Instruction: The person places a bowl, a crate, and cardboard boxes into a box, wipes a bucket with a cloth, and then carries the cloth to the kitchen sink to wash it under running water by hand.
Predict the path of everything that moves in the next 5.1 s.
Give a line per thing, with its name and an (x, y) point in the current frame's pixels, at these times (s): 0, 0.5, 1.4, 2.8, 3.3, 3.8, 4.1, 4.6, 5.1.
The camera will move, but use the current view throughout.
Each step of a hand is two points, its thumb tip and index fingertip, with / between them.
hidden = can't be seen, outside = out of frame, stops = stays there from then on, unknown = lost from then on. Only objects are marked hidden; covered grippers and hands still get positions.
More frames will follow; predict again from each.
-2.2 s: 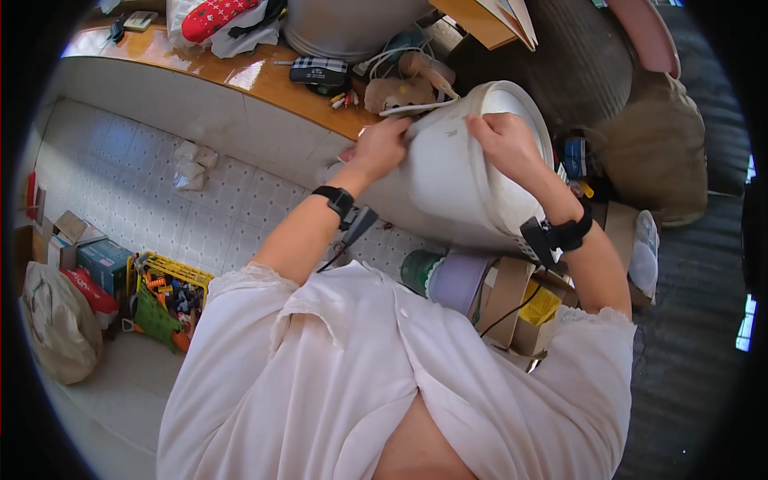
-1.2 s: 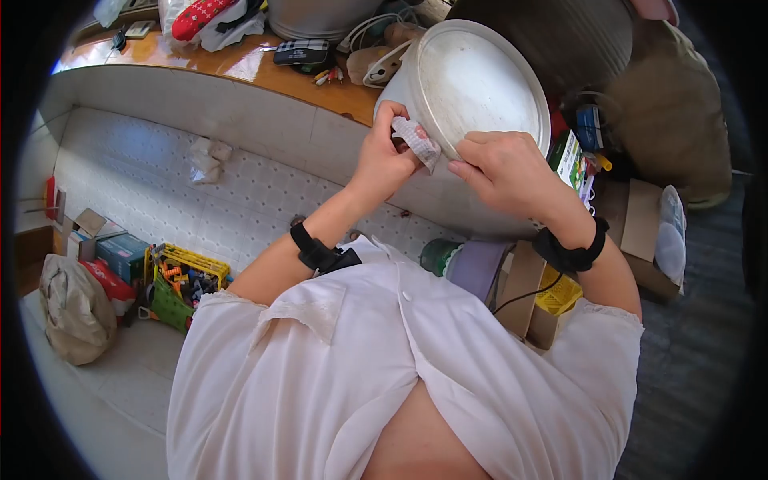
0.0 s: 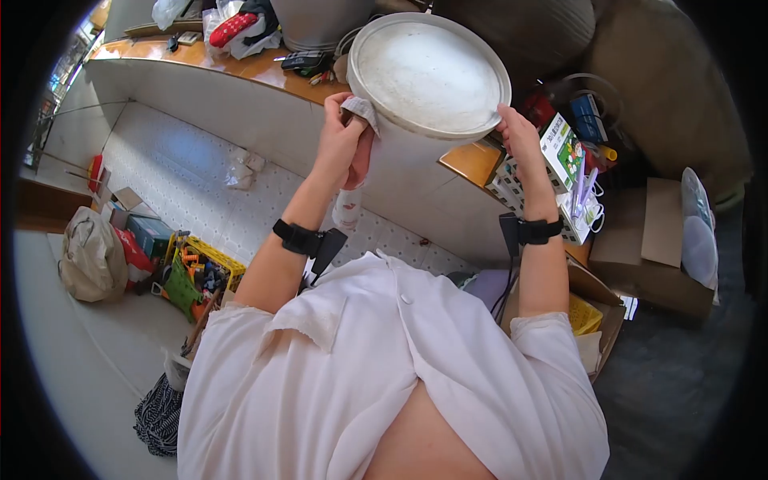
white and pink cloth: (358, 144) (367, 141) (273, 154) (138, 215) (113, 219) (96, 219) (85, 201) (68, 175) (65, 136)
left hand: (364, 111)/(356, 97) (373, 111)/(364, 97) (278, 128)/(285, 122) (123, 205)/(125, 201) (97, 217)/(97, 214) (82, 220)/(83, 219) (76, 199)/(77, 197) (63, 172)/(64, 172) (61, 135)/(62, 135)
right hand: (502, 106)/(496, 127) (510, 132)/(508, 154) (347, 153)/(347, 184) (280, 66)/(275, 71) (188, 88)/(185, 97) (143, 107)/(143, 116) (119, 113)/(119, 122) (92, 119)/(92, 126) (78, 102)/(78, 108)

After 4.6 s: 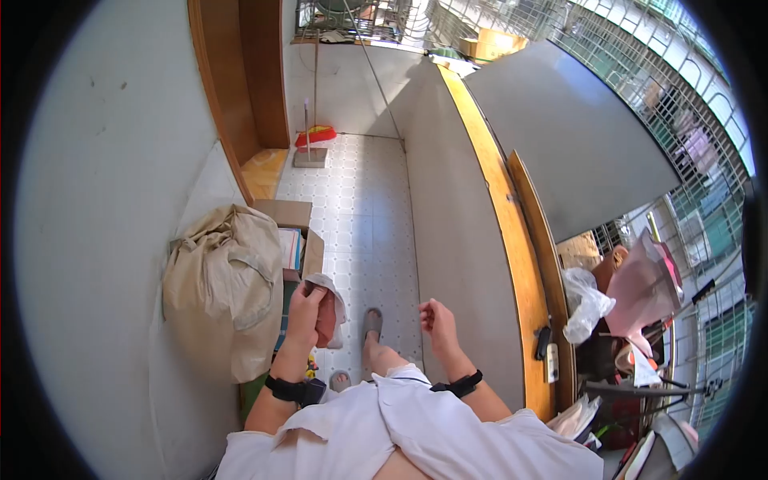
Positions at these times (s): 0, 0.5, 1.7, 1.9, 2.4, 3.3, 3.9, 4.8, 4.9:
white and pink cloth: (328, 312) (371, 180) (389, 62) (397, 55) (397, 50) (402, 51) (418, 96) (461, 241) (462, 268)
cardboard box with green stripe: (497, 46) (497, 46) (497, 46) (487, 47) (494, 55) (466, 53) (426, 75) (392, 272) (388, 330)
left hand: (323, 283)/(324, 280) (366, 159)/(366, 157) (392, 56)/(392, 57) (398, 51)/(398, 52) (396, 47)/(397, 48) (408, 49)/(410, 50) (435, 93)/(436, 96) (472, 254)/(469, 253) (473, 283)/(470, 283)
right hand: (432, 300)/(420, 308) (424, 163)/(416, 171) (451, 45)/(454, 49) (469, 40)/(480, 46) (481, 43)/(490, 49) (457, 31)/(462, 36) (391, 74)/(395, 84) (267, 294)/(258, 310) (268, 343)/(259, 354)

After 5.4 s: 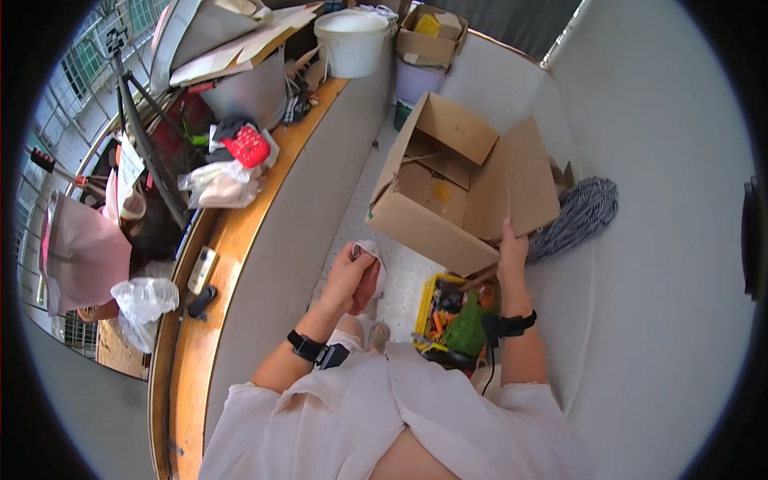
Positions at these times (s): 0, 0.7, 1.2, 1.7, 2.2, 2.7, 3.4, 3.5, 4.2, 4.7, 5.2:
white and pink cloth: (368, 275) (419, 88) (437, 42) (448, 30) (447, 30) (436, 26) (456, 25) (456, 26) (459, 17) (458, 18) (447, 33)
cardboard box with green stripe: (456, 182) (443, 31) (453, 3) (500, 13) (506, 20) (493, 8) outside outside outside outside (450, 3)
left hand: (371, 252)/(369, 250) (421, 76)/(422, 76) (435, 33)/(435, 34) (448, 21)/(442, 20) (446, 21)/(442, 23) (429, 16)/(429, 15) (455, 21)/(451, 22) (454, 21)/(449, 22) (458, 17)/(448, 7) stops
right hand: (508, 220)/(508, 217) (477, 48)/(473, 51) (486, 9)/(481, 10) outside/(532, 3) outside outside outside outside outside outside outside

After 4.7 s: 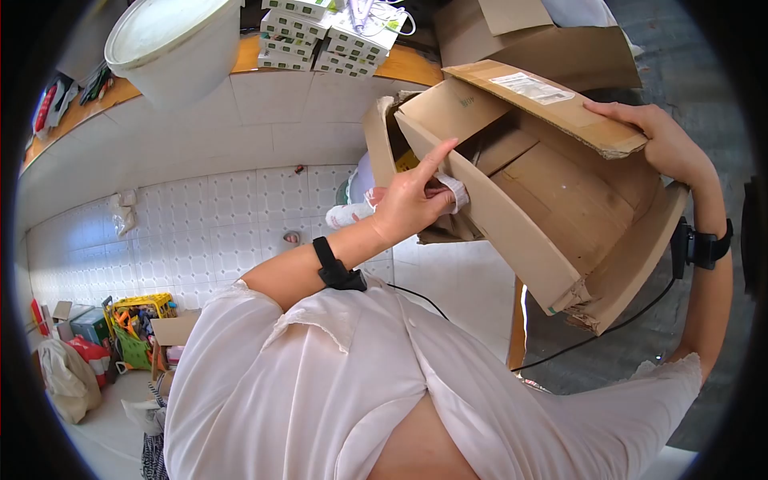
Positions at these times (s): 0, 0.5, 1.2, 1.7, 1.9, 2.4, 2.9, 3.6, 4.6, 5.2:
white and pink cloth: (446, 194) (358, 185) (392, 170) (428, 190) (375, 204) (359, 212) (350, 212) (367, 203) (331, 147) (369, 158)
cardboard box with green stripe: (540, 186) (500, 146) (493, 149) (512, 160) (511, 164) (515, 191) (512, 182) (499, 174) (502, 182) (508, 183)
worn open cardboard box holding a yellow crate: (402, 168) (402, 168) (399, 167) (426, 164) (421, 168) (435, 190) (426, 178) (429, 181) (431, 196) (431, 196)
left hand: (447, 193)/(455, 141) (453, 176)/(463, 141) (402, 162)/(384, 150) (433, 181)/(408, 160) (431, 193)/(407, 170) (426, 206)/(405, 172) (414, 192)/(392, 162) (421, 191)/(393, 162) (421, 172)/(433, 134) (416, 166)/(416, 127)
right hand: (643, 141)/(592, 106) (605, 152)/(560, 106) (614, 165)/(574, 111) (549, 98)/(516, 64) (540, 104)/(503, 80) (536, 139)/(502, 120) (502, 133)/(481, 112) (472, 139)/(464, 107) (481, 161)/(470, 125) (476, 164)/(462, 136)

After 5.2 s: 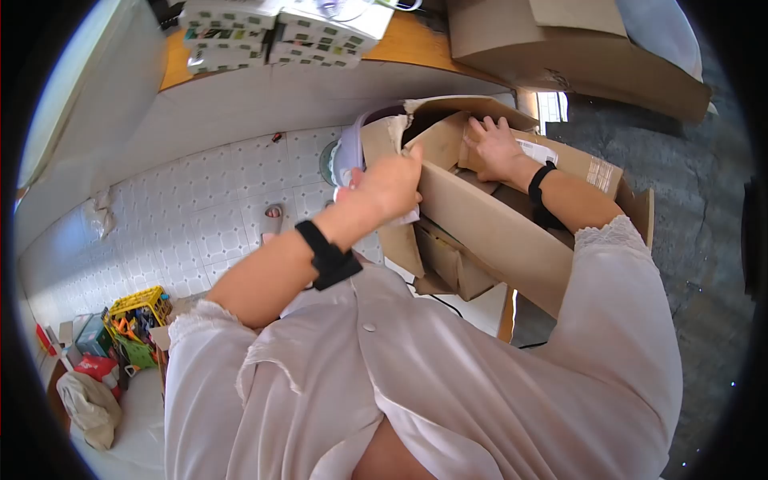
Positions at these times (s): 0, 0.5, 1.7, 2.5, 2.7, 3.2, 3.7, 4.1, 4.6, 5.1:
white and pink cloth: (354, 186) (308, 213) (389, 192) (417, 215) (414, 213) (375, 228) (363, 243) (292, 310) (187, 332) (237, 315)
cardboard box with green stripe: (522, 210) (517, 193) (497, 193) (506, 183) (496, 174) (504, 163) (514, 164) stops
worn open cardboard box holding a yellow crate: (432, 216) (432, 216) (432, 216) (429, 209) (420, 202) (455, 205) (440, 185) stops
left hand: (415, 197)/(417, 141) (405, 191)/(386, 137) (411, 171)/(398, 158) (422, 224)/(383, 176) (425, 206)/(384, 169) (418, 199)/(408, 185) (401, 211)/(373, 169) (303, 289)/(280, 253) (149, 310)/(143, 291) (232, 284)/(231, 269)
right hand: (486, 177)/(472, 138) (461, 129)/(473, 115) (587, 284)/(642, 234) (586, 257)/(624, 225) (578, 245)/(618, 215) (585, 265)/(631, 246) (562, 330)/(568, 315) (504, 310)/(495, 300) (444, 327)/(473, 312) (484, 292)/(515, 285)

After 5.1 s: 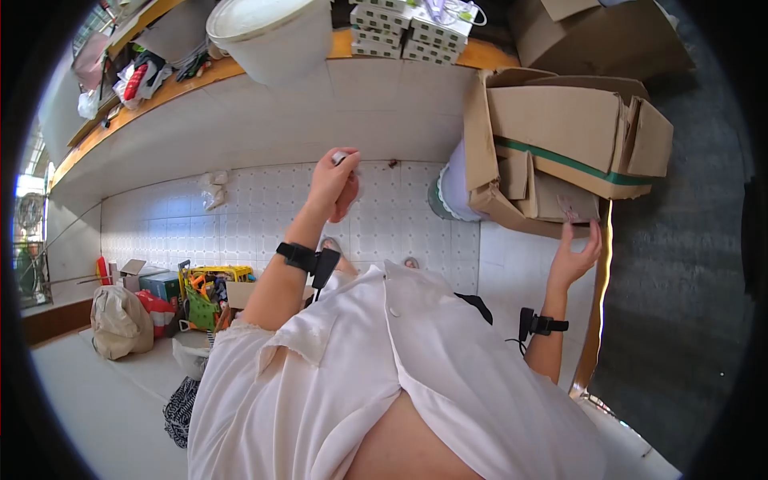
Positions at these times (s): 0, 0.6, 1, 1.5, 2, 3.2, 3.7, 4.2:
white and pink cloth: (346, 192) (473, 185) (478, 173) (458, 185) (461, 180) (281, 198) (194, 238) (158, 231)
worn open cardboard box holding a yellow crate: (522, 168) (534, 185) (540, 189) (533, 190) (523, 187) (473, 159) (473, 159) hidden
left hand: (356, 154)/(356, 153) (507, 163)/(485, 152) (509, 150)/(499, 153) (504, 161)/(485, 144) (487, 166)/(471, 143) (272, 170)/(276, 175) (178, 214)/(183, 216) (140, 219)/(143, 219)
right hand: (564, 225)/(591, 218) (611, 217)/(604, 216) (605, 218)/(599, 216) (592, 230)/(583, 230) (585, 235)/(577, 237) (429, 251)/(436, 251) (274, 201)/(281, 194) (205, 177)/(210, 174)

